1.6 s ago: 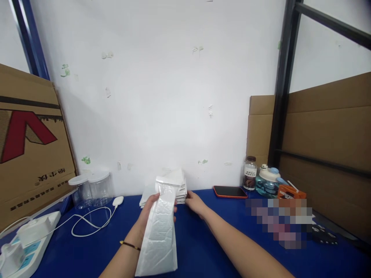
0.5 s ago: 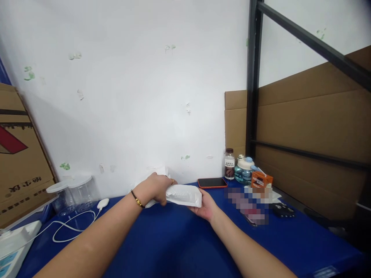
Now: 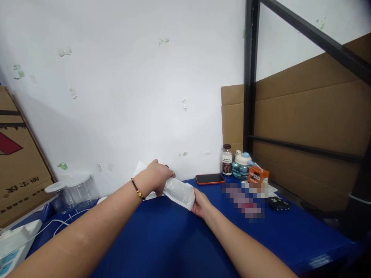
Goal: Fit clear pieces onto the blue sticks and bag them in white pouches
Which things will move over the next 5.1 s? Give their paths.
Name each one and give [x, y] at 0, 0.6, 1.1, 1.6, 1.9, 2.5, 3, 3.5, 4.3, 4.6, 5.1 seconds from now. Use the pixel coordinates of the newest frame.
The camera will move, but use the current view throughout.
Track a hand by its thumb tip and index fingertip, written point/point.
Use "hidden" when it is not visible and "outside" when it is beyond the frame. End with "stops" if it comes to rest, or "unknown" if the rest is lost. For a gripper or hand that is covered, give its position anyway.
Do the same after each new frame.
white bubble pouch: [169, 188] [150, 208] [146, 211] [153, 199] [150, 193] [117, 202] [114, 225] [109, 225] stops
left hand: [159, 196]/[173, 182] [139, 218]/[156, 199] [136, 221]/[152, 200] [146, 206]/[161, 193] [144, 200]/[158, 188] [103, 210]/[127, 191] [130, 228]/[134, 206] [162, 204]/[164, 195] [161, 203]/[163, 199] [175, 207]/[174, 206] [165, 204]/[166, 203]
right hand: [188, 186]/[185, 189] [199, 184]/[202, 195] [190, 192]/[193, 200] [195, 185]/[195, 192] [193, 188]/[193, 194] [187, 199]/[184, 198] [196, 195]/[190, 193] [197, 201]/[197, 200] [200, 195]/[199, 193] [187, 202]/[186, 200] [202, 197]/[200, 196]

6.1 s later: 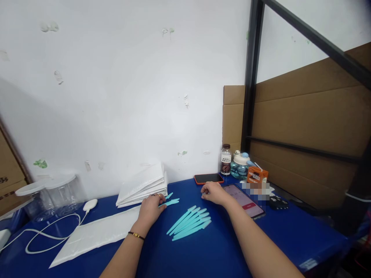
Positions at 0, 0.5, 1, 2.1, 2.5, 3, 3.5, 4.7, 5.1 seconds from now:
left hand: [165, 205]/[165, 203] [179, 213]/[178, 215] [169, 207]/[168, 205] [180, 212]/[179, 213] [174, 206]/[175, 207] [165, 208]/[165, 206] [178, 216]/[179, 218] [163, 208]/[163, 205] [192, 233]/[190, 230]
right hand: [202, 197]/[202, 197] [192, 210]/[192, 209] [197, 208]/[197, 205] [198, 218]/[199, 214] [197, 205]/[198, 205] [204, 205]/[203, 203] [198, 216]/[197, 215] [206, 201]/[205, 201] [210, 234]/[206, 227]

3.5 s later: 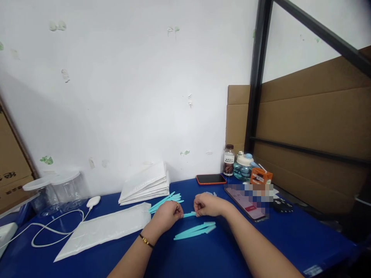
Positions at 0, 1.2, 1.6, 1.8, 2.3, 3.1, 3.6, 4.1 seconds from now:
light blue stick: [195, 233] [195, 233] [197, 228] [194, 224] [175, 195] [179, 197] [183, 225] [183, 225]
clear plastic cap: hidden [211, 229] [210, 228] [206, 222] [203, 190] [191, 194] [197, 228] [197, 228]
left hand: [180, 215]/[181, 217] [165, 206]/[165, 204] [194, 233]/[192, 229] [188, 224]/[187, 227] [173, 195]/[172, 201] [175, 197]/[176, 203] [175, 216]/[175, 215] [168, 206]/[168, 211]
right hand: [200, 216]/[199, 215] [208, 202]/[207, 201] [212, 235]/[208, 227] [206, 230]/[204, 225] [201, 192]/[202, 192] [192, 195]/[191, 195] [202, 205]/[200, 207] [201, 207]/[200, 207]

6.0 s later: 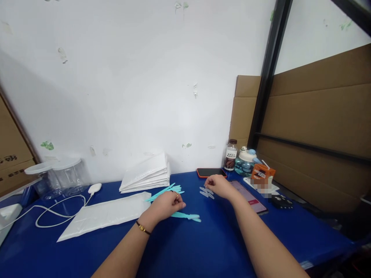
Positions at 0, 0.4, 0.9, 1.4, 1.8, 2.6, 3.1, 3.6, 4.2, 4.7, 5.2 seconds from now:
light blue stick: [180, 215] [180, 223] stops
light blue stick: hidden [171, 197] [170, 197] [171, 195] [171, 195] [170, 195] [178, 207] [178, 212] stops
light blue stick: hidden hidden hidden hidden hidden hidden hidden [164, 195] [173, 200] stops
clear plastic cap: [194, 216] [195, 228] stops
clear plastic cap: hidden hidden [194, 195] [189, 188] [193, 185] [190, 191] [191, 205] [193, 214] stops
left hand: [183, 206]/[181, 208] [170, 198]/[170, 198] [169, 198]/[170, 199] [171, 196]/[172, 197] [171, 196]/[172, 197] [171, 195]/[172, 196] [177, 208]/[177, 209] [166, 196]/[167, 194] [173, 201]/[174, 201] stops
right hand: [207, 187]/[205, 189] [204, 194]/[204, 194] [195, 194]/[194, 191] [192, 184]/[194, 188] [195, 182]/[194, 183] [192, 191]/[188, 190] [191, 207]/[188, 206] [213, 193]/[212, 193] [200, 196]/[197, 198] [199, 208]/[195, 207] [198, 203]/[196, 203]

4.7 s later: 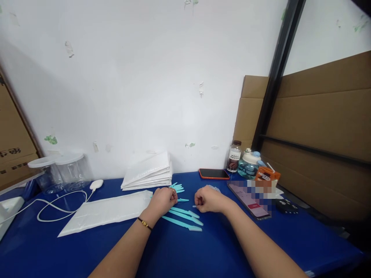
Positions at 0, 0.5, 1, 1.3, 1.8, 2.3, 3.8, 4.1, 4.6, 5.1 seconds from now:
light blue stick: [174, 200] [175, 200] [177, 201] [181, 208] stops
light blue stick: hidden hidden hidden hidden [167, 190] [177, 189] [181, 189] [181, 193] [186, 211] [186, 211]
clear plastic cap: [195, 206] [196, 203] [190, 200] [194, 209] [193, 206] stops
clear plastic cap: hidden hidden hidden hidden [204, 188] [198, 194] [194, 183] [194, 190] [200, 209] [200, 209]
clear plastic cap: hidden hidden hidden hidden hidden hidden hidden hidden [210, 190] [196, 192]
left hand: [176, 201]/[176, 201] [175, 202]/[176, 202] [178, 202]/[178, 203] [184, 206]/[182, 206] [170, 195]/[170, 194] [177, 188]/[177, 191] [177, 195]/[176, 204] [182, 197]/[181, 206] [176, 198]/[177, 196] [173, 198]/[173, 199]
right hand: [201, 209]/[197, 207] [200, 204]/[198, 203] [194, 201]/[192, 202] [197, 203]/[195, 204] [207, 191]/[207, 191] [204, 194]/[202, 195] [201, 182]/[198, 184] [196, 189]/[194, 191] [216, 191]/[213, 191] [198, 193]/[198, 195]

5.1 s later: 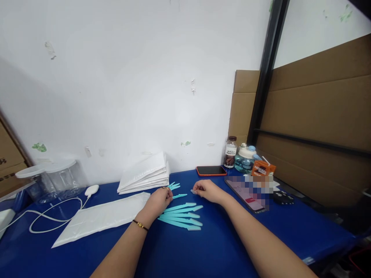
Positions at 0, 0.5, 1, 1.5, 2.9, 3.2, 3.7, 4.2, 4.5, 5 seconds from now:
light blue stick: [172, 198] [175, 198] [179, 204] stops
light blue stick: hidden hidden [164, 189] [161, 194] [177, 193] [180, 207] stops
light blue stick: hidden hidden hidden hidden hidden [167, 192] [168, 193] [174, 191] [176, 195] [177, 194]
clear plastic cap: [194, 191] [189, 196] [192, 201] stops
clear plastic cap: hidden hidden hidden [206, 187] [188, 189] [192, 205] stops
clear plastic cap: hidden hidden hidden hidden hidden hidden [212, 187] [191, 188] [188, 193] [189, 192]
left hand: [171, 198]/[171, 199] [174, 199]/[174, 200] [167, 194]/[167, 192] [160, 195]/[160, 194] [179, 193]/[179, 202] [171, 195]/[171, 196] [165, 193]/[165, 194] [172, 193]/[171, 194] [175, 195]/[174, 196] [176, 195]/[176, 196]
right hand: [195, 192]/[195, 194] [192, 196]/[189, 197] [208, 179]/[206, 181] [208, 188]/[208, 189] [191, 189]/[190, 190] [200, 186]/[198, 187] [213, 188]/[215, 188] [194, 188]/[193, 189] [191, 191]/[190, 193] [191, 192]/[190, 193]

